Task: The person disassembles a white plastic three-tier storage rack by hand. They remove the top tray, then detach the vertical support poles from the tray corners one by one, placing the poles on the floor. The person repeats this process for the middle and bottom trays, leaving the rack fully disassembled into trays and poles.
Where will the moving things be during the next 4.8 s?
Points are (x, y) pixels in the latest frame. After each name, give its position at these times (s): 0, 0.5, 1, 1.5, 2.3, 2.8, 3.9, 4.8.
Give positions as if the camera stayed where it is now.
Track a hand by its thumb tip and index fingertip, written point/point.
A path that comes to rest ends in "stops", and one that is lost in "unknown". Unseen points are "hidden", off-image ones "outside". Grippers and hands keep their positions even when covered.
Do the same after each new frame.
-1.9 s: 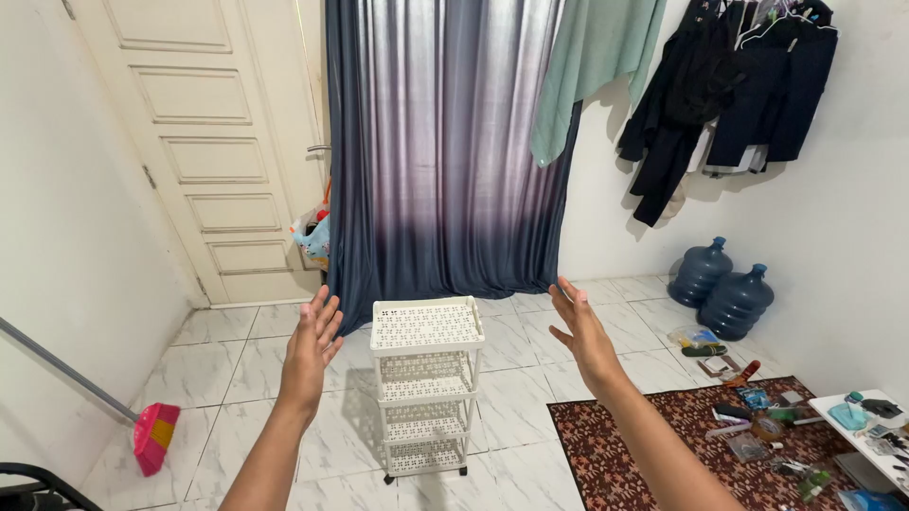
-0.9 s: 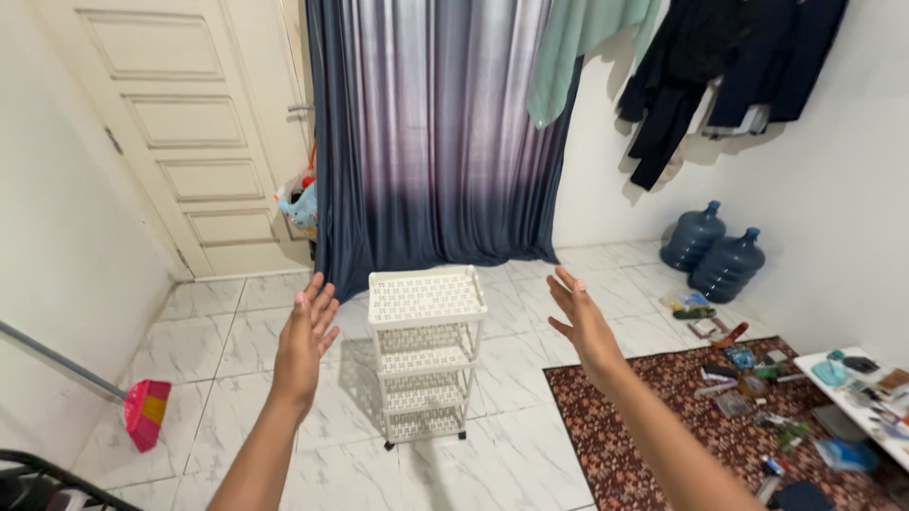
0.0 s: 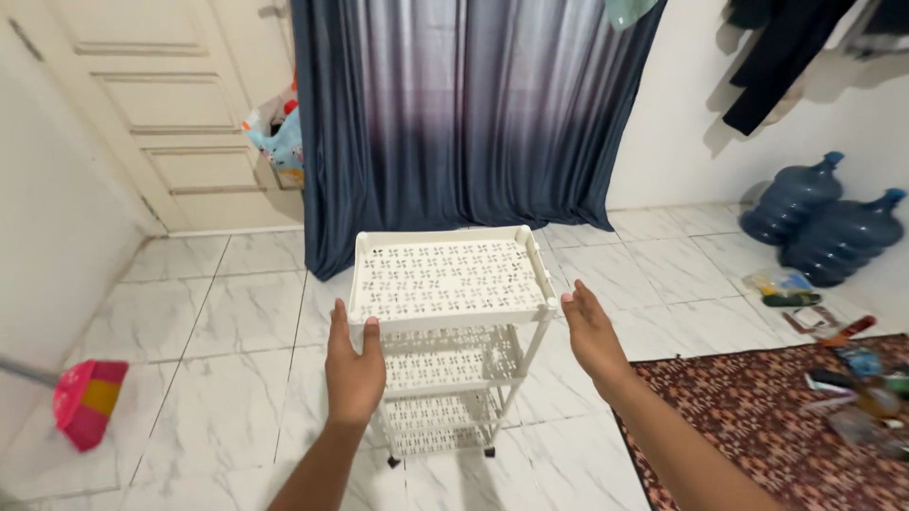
white perforated top tray: (449, 277) (455, 274) (454, 268) (455, 272) (448, 282) (454, 278) (472, 277) (468, 272)
left hand: (371, 321)/(337, 301) (374, 317)/(348, 301) (371, 311)/(346, 294) (347, 291)/(337, 269) (420, 318)/(371, 306) (412, 299)/(365, 281) (519, 355)/(510, 352) (518, 354)/(508, 354)
right hand: (565, 295)/(577, 283) (543, 307)/(555, 291) (537, 302)/(549, 285) (519, 336)/(538, 323) (539, 290)/(567, 262) (545, 309)/(552, 292) (545, 309)/(542, 291) (552, 305)/(542, 297)

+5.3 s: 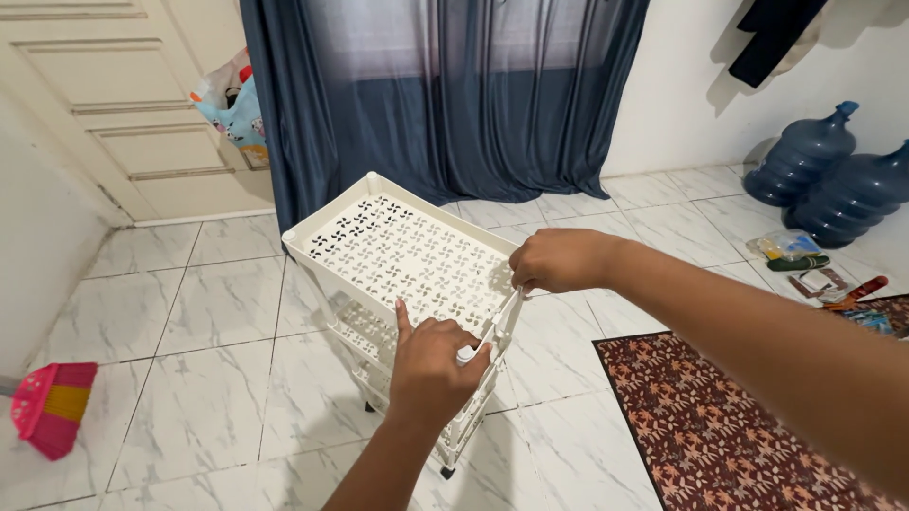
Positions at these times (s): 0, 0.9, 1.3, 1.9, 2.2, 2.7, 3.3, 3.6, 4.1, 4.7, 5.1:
white perforated top tray: (406, 258) (405, 258) (397, 259) (405, 257) (406, 256) (402, 255) (398, 259) (396, 259) (428, 251) stops
white wheeled rack with poles and lower trays: (409, 369) (408, 373) (397, 374) (403, 373) (408, 373) (411, 369) (400, 378) (402, 380) (444, 355) (451, 347) (444, 350)
small white plastic hook: (516, 278) (482, 231) (417, 269) (423, 256) stops
small white plastic hook: hidden hidden hidden (497, 330) (496, 324) (451, 229) (433, 274) (443, 259) stops
left hand: (486, 349)/(473, 348) (488, 351)/(476, 352) (482, 352)/(473, 352) (488, 353)/(476, 347) (488, 355)/(477, 347) (486, 351)/(477, 346) (483, 353)/(474, 347) (485, 352)/(474, 346) (499, 339)/(486, 337) stops
right hand: (527, 292)/(523, 289) (500, 231)/(486, 237) (425, 260)/(428, 272) (507, 335)/(493, 323) (507, 329)/(493, 324) (451, 236)/(454, 225) (439, 275)/(441, 273) (459, 257)/(462, 248) (533, 373)/(526, 373) (511, 365)/(504, 383) (506, 367)/(508, 383)

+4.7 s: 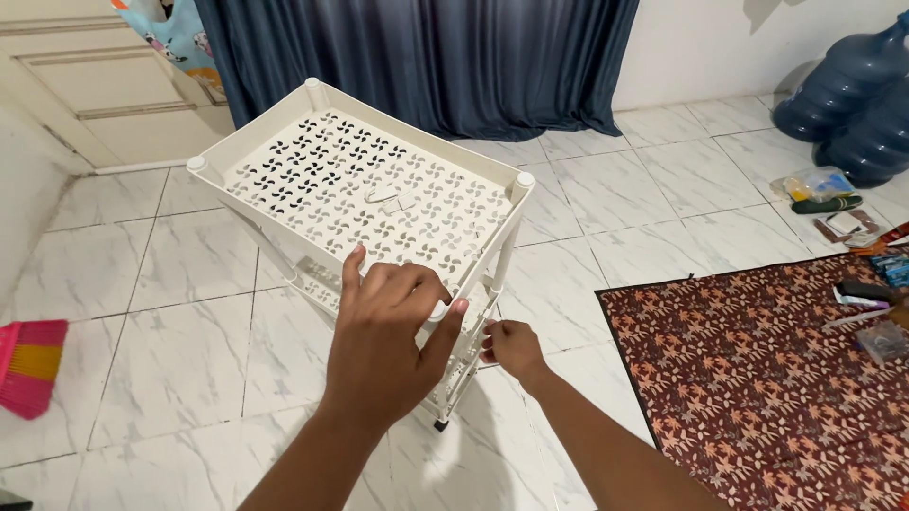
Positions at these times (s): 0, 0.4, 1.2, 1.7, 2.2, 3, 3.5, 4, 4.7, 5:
white perforated top tray: (364, 187) (357, 189) (333, 191) (298, 193) (339, 188) (377, 193) (369, 193) (312, 196) (350, 203) (360, 211)
white wheeled rack with poles and lower trays: (392, 315) (387, 318) (381, 321) (370, 324) (385, 321) (402, 320) (399, 318) (374, 328) (398, 344) (402, 347)
small white plastic hook: (487, 329) (487, 323) (525, 276) (446, 189) (442, 197) stops
small white plastic hook: hidden hidden hidden hidden hidden (469, 358) (491, 310) (479, 201) (439, 207) (439, 207)
left hand: (458, 303)/(440, 304) (456, 306)/(440, 304) (451, 312)/(432, 309) (446, 318)/(424, 315) (448, 317)/(429, 301) (454, 307)/(443, 288) (453, 306)/(442, 285) (460, 314)/(435, 298) (546, 281)/(508, 268) (534, 278)/(509, 264)
right hand: (492, 321)/(485, 340) (486, 323)/(490, 340) (524, 280)/(518, 279) (445, 189)/(449, 191) (513, 313)/(505, 315) (470, 360)/(469, 371) (488, 319)/(492, 326) (481, 202)/(494, 197) (523, 194)/(533, 180) (525, 187)/(527, 162)

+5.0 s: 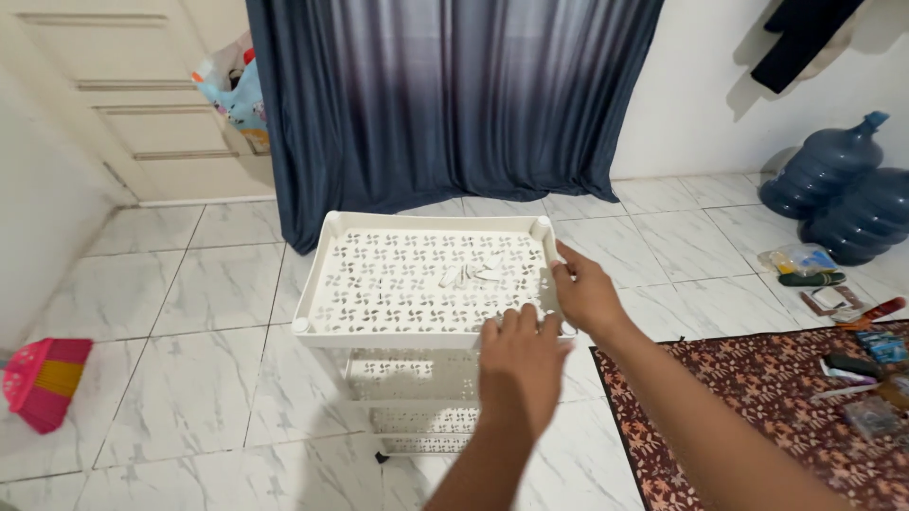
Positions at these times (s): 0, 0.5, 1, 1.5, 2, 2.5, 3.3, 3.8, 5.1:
white perforated top tray: (435, 278) (426, 278) (427, 297) (423, 304) (423, 307) (425, 309) (434, 297) stops
white wheeled rack with poles and lower trays: (433, 396) (421, 399) (434, 427) stops
left hand: (566, 342)/(543, 328) (539, 342)/(526, 326) (556, 340)/(536, 333) (559, 343)/(535, 337) (547, 345)/(527, 343) (545, 345)/(527, 345) (540, 231)/(510, 228) (526, 236)/(500, 246) (537, 232)/(508, 247)
right hand: (556, 264)/(558, 242) (564, 284)/(540, 287) (557, 356)/(549, 359) (552, 359)/(540, 359) (544, 350)/(533, 352) (550, 346)/(534, 359) (537, 299)/(528, 287) (492, 256)/(488, 246) (503, 261)/(505, 264)

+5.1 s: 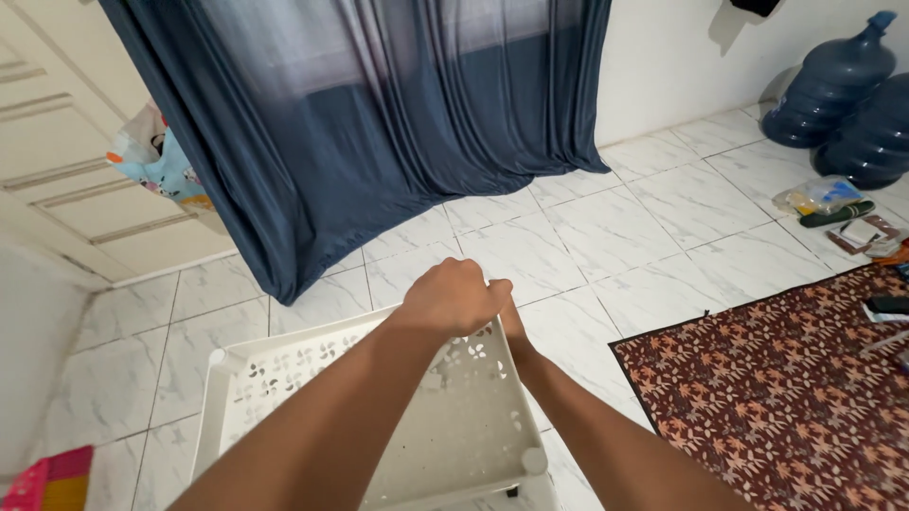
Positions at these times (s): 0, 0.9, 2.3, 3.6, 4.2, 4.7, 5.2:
white perforated top tray: (372, 417) (270, 466) outside (297, 439) (291, 452) (314, 448) (257, 461)
left hand: (500, 280)/(469, 299) outside/(158, 508) outside/(144, 509) (182, 391)/(205, 389) (166, 382)/(211, 403) (191, 363)/(241, 381) (93, 444)/(187, 437)
right hand: (470, 312)/(475, 311) (326, 457)/(318, 435) outside (120, 401)/(178, 369) (106, 407)/(161, 389) (102, 392)/(154, 381) (74, 398)/(145, 368)

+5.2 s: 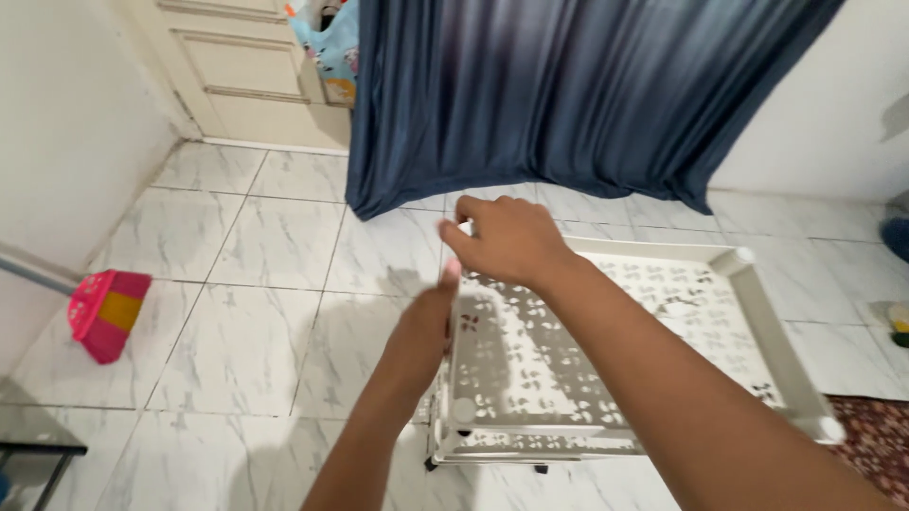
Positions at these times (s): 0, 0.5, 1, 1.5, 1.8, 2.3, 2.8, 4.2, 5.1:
white perforated top tray: (625, 338) (595, 345) (597, 343) (594, 340) (591, 342) (597, 343) (596, 337) (702, 331) outside
left hand: (441, 272)/(460, 301) (462, 296)/(467, 308) (474, 287)/(476, 311) (471, 291)/(473, 313) (473, 292)/(476, 312) (480, 289)/(483, 311) (477, 287)/(482, 308) (565, 259)/(564, 280) (838, 326)/(824, 323)
right hand: (442, 229)/(462, 229) (715, 289)/(721, 289) (710, 294)/(711, 293) (738, 348)/(741, 380) (739, 354)/(728, 384) (734, 276)/(707, 294) (716, 255)/(693, 282) outside/(861, 365) outside

